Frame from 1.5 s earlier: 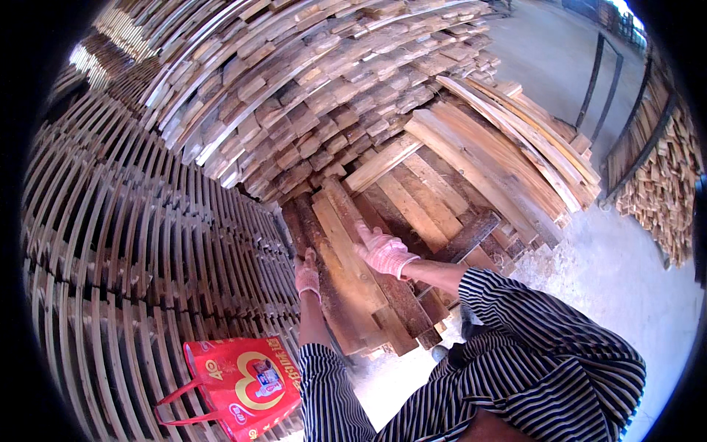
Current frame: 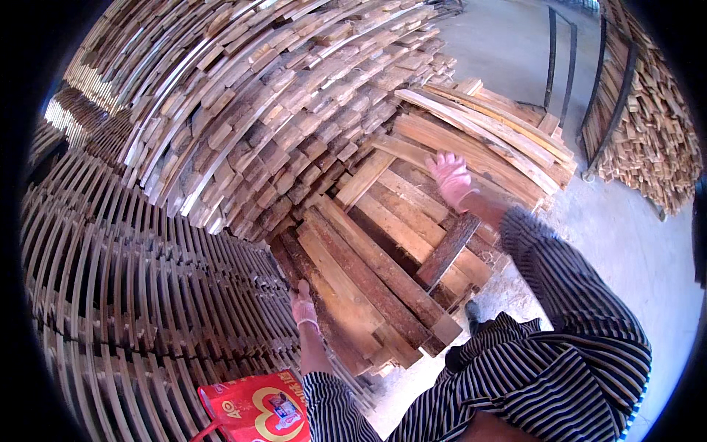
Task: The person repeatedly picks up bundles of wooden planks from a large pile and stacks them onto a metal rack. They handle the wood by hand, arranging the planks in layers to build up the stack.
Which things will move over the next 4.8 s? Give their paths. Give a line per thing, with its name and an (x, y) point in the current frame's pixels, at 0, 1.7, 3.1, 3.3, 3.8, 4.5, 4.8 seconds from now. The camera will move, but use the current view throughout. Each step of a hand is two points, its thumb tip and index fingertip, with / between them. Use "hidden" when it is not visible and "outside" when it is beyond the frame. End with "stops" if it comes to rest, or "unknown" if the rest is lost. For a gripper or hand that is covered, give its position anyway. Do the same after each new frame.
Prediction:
tan wooden plank: (453, 180) (399, 245) hidden hidden hidden hidden hidden
pale pinkish wooden plank: (470, 160) (464, 182) (385, 240) stops
orange-tan wooden plank: hidden (466, 159) (466, 159) (471, 163) (462, 154) (414, 228) (414, 228)
golden wooden plank: hidden hidden hidden hidden hidden (459, 159) (422, 219)
left hand: (303, 278)/(294, 283) (307, 284)/(297, 285) (300, 293)/(295, 294) (301, 290)/(281, 288) (369, 252)/(342, 240) stops
right hand: (437, 177)/(427, 155) (455, 189)/(442, 174) (375, 223)/(386, 202) (439, 171)/(442, 147) (447, 173)/(440, 142) (446, 166)/(440, 156) (402, 203)/(403, 189)

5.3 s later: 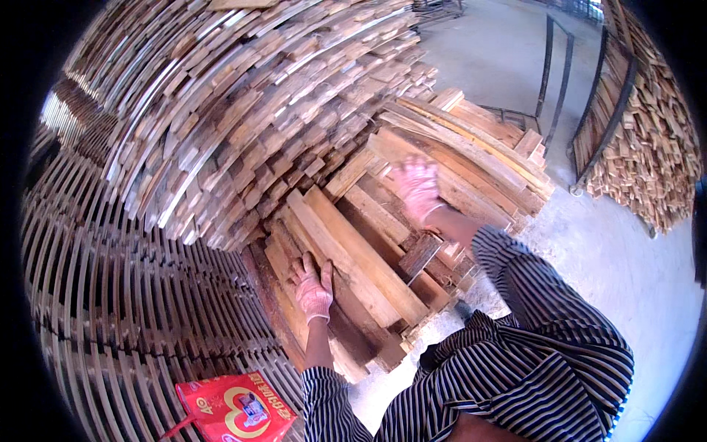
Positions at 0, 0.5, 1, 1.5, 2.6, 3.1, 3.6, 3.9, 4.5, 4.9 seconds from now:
light brown wooden plank: (436, 179) (377, 235) (378, 235) hidden hidden hidden hidden hidden hidden hidden
honey-colored wooden plank: hidden (442, 182) (421, 192) (376, 231) (376, 231) (376, 231) (376, 231) hidden hidden hidden
small bunch of tan planks: hidden hidden hidden (463, 165) (459, 164) (443, 180) (441, 182) (430, 228) (379, 265) (377, 268)
wide wooden plank: hidden hidden hidden hidden (491, 109) (496, 121) (475, 143) (458, 170) (381, 216) (381, 216)
left hand: (330, 264)/(304, 254) (329, 266)/(304, 255) (329, 267)/(304, 257) (327, 270)/(303, 260) (461, 158)/(424, 166) (452, 166)/(440, 168) (448, 166)/(437, 167) (415, 210)/(415, 204) (358, 258)/(363, 242) (354, 258)/(361, 243)
right hand: (403, 181)/(395, 164) (356, 222)/(358, 209) (409, 193)/(406, 171) (360, 204)/(358, 182) (476, 114)/(467, 105) (484, 124)/(474, 99) (457, 146)/(453, 121) (443, 176)/(430, 146) (428, 175)/(422, 152) (446, 181)/(432, 157)

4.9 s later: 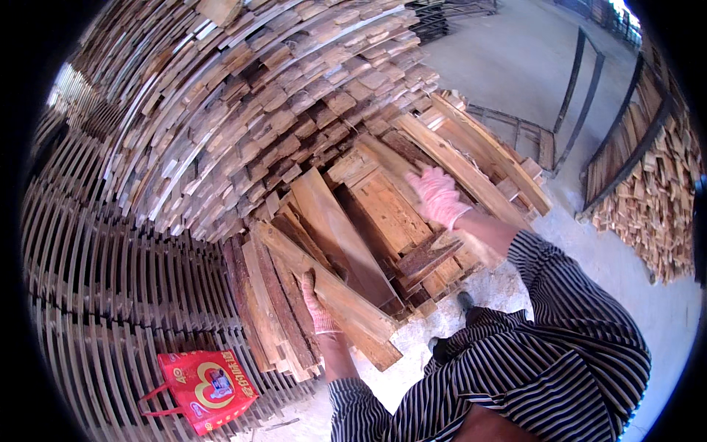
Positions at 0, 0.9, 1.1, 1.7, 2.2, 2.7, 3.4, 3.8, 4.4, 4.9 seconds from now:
small bunch of tan planks: (328, 287) (329, 287) (330, 287) (328, 290) (327, 288) (327, 287) (326, 286) (379, 239) (395, 216) (393, 219)
dark-edged wooden plank: (425, 199) (372, 227) hidden hidden hidden hidden hidden hidden hidden hidden
brown and tan wooden plank: hidden (407, 216) (368, 232) (379, 228) (379, 228) (379, 228) (379, 228) hidden hidden hidden
long tan wooden plank: (464, 168) (464, 168) (464, 168) (464, 168) (421, 197) (389, 225) (389, 225) (389, 225) hidden hidden
narrow golden wooden plank: (494, 149) (494, 149) (494, 149) (494, 149) (494, 149) (491, 146) (404, 208) (394, 192) (394, 192) hidden
left hand: (305, 276)/(318, 260) (308, 274)/(319, 262) (307, 275)/(317, 262) (306, 273)/(322, 261) (305, 275)/(320, 262) (298, 277)/(318, 259) (294, 275)/(311, 260) (353, 224)/(363, 215) (364, 203)/(381, 197) (367, 205)/(386, 201)
right hand: (421, 204)/(409, 177) (384, 216)/(382, 187) (352, 218)/(358, 198) (382, 204)/(390, 183) (405, 197)/(402, 170) (450, 149)/(451, 127) (371, 201)/(382, 183) (377, 233)/(378, 201) (388, 222)/(387, 187) (396, 191)/(400, 178)

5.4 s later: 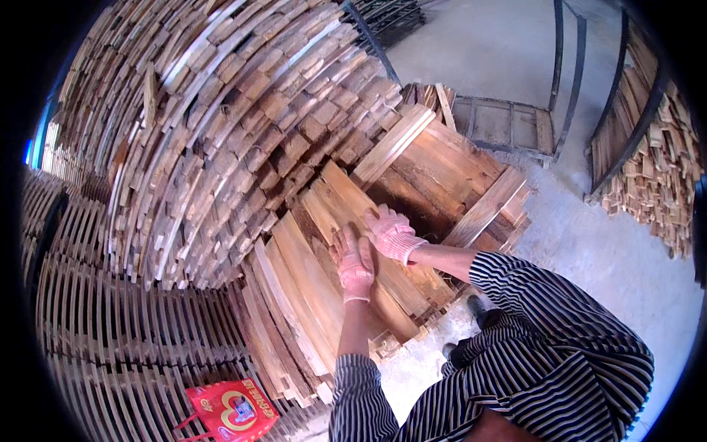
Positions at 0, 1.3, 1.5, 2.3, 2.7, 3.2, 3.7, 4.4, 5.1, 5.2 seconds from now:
smooth pale pink plank: hidden (448, 152) (448, 152) (448, 152) (448, 152) (456, 155) (437, 106) (436, 98) (449, 98) (453, 94)
knotty pale yellow plank: (445, 107) (445, 107) (445, 107) (445, 107) (445, 107) (449, 104) (465, 96) (453, 106) (464, 106) (466, 98)
left hand: (366, 241)/(345, 226) (379, 222)/(355, 207) (353, 237)/(330, 228) (481, 133)/(478, 141) (457, 166)/(453, 174) (452, 167)/(446, 175) (466, 121)/(455, 130) (452, 124)/(437, 120) (462, 112)/(456, 123) (464, 106)/(464, 118)
right hand: (368, 234)/(371, 211) (526, 178)/(522, 163) (528, 142)/(523, 139) (487, 123)/(490, 128) (459, 117)/(467, 118) (452, 120)/(458, 121) (471, 112)/(477, 117) (456, 119)/(454, 132) (469, 117)/(467, 125) (471, 109)/(471, 118)

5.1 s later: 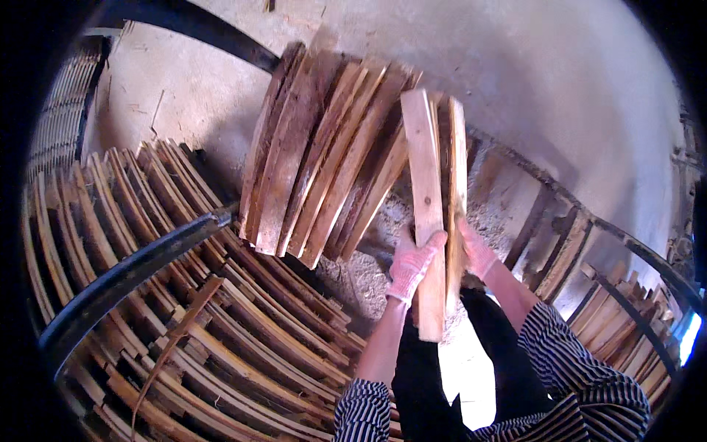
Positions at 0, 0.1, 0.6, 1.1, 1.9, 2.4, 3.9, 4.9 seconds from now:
smooth pale pink plank: (428, 210) (445, 227) (538, 360) hidden outside outside outside outside
knotty pale yellow plank: (456, 204) (475, 215) (556, 310) hidden outside outside hidden hidden
left hand: (444, 235)/(416, 224) (459, 243)/(442, 234) (534, 378)/(480, 345) unknown
right hand: (454, 218)/(438, 221) (473, 229)/(457, 231) (522, 337)/(503, 327) outside outside outside outside outside

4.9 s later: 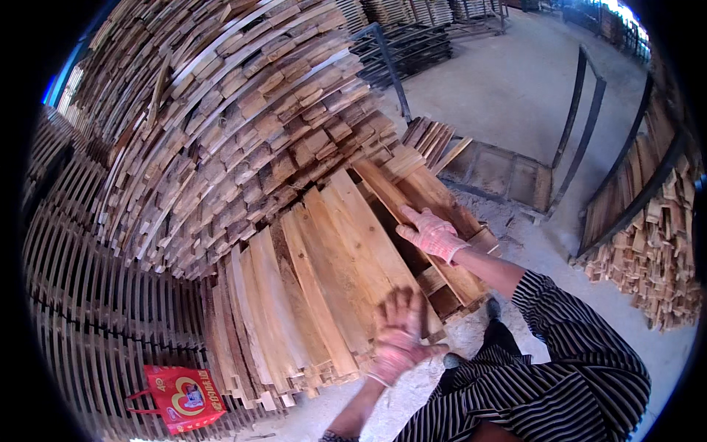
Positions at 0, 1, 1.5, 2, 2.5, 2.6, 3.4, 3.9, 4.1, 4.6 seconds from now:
bundle of reddish-brown planks: (437, 144) (437, 144) (437, 144) (437, 144) (433, 143) (433, 143) (444, 139) (467, 137) (465, 126) (459, 95)
left hand: (443, 338)/(413, 284) (505, 182)/(474, 169) (482, 172)/(478, 185) (417, 180)/(422, 191) (415, 170)/(409, 177) (420, 170)/(413, 177) (446, 160)/(433, 164) (468, 160)/(472, 169) (469, 151)/(470, 162) (489, 132)/(453, 132)
right hand: (397, 232)/(401, 205) (488, 171)/(487, 170) (499, 175)/(498, 183) (477, 166)/(475, 173) (450, 158)/(445, 167) (450, 155)/(446, 164) (451, 155)/(450, 161) (472, 157)/(472, 168) (471, 148)/(470, 157) (483, 134)/(479, 133)

